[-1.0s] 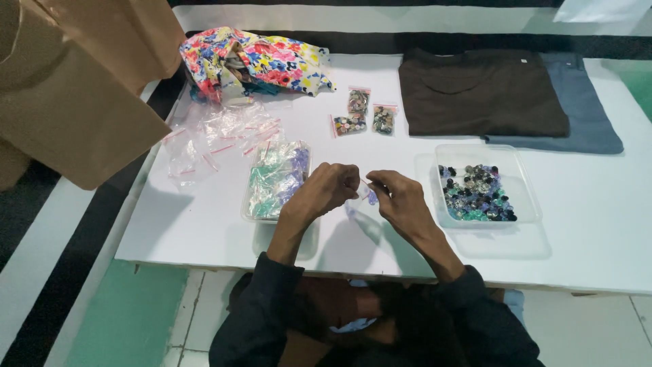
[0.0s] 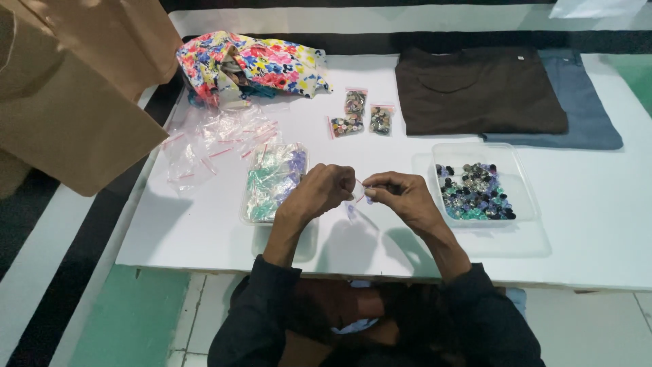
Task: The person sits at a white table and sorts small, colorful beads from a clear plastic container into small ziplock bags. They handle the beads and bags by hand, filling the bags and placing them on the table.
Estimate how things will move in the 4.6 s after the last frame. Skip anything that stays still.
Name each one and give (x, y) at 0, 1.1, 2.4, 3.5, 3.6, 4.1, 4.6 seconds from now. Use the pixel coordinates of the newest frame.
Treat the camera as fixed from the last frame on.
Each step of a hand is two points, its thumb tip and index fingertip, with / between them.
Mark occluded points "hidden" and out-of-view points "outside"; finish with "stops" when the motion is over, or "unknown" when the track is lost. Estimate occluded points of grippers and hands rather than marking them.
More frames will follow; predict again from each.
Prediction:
small clear ziplock bag with purple beads: (354, 202) (346, 201) (342, 203) (357, 192) (354, 201) (367, 207) (357, 192)
small purple beads: (369, 200) (362, 191) (348, 181) hidden hidden hidden hidden
left hand: (345, 196)/(347, 195) (341, 196)/(340, 195) (344, 196)/(343, 193) (353, 193)/(350, 190) (359, 193)/(353, 188) (363, 194)/(359, 192) (343, 177)/(339, 184)
right hand: (366, 192)/(365, 182) (358, 196)/(362, 184) (352, 184)/(351, 174) (361, 204)/(363, 165) (365, 204)/(358, 167) (365, 201)/(358, 194) (371, 193)/(371, 185)

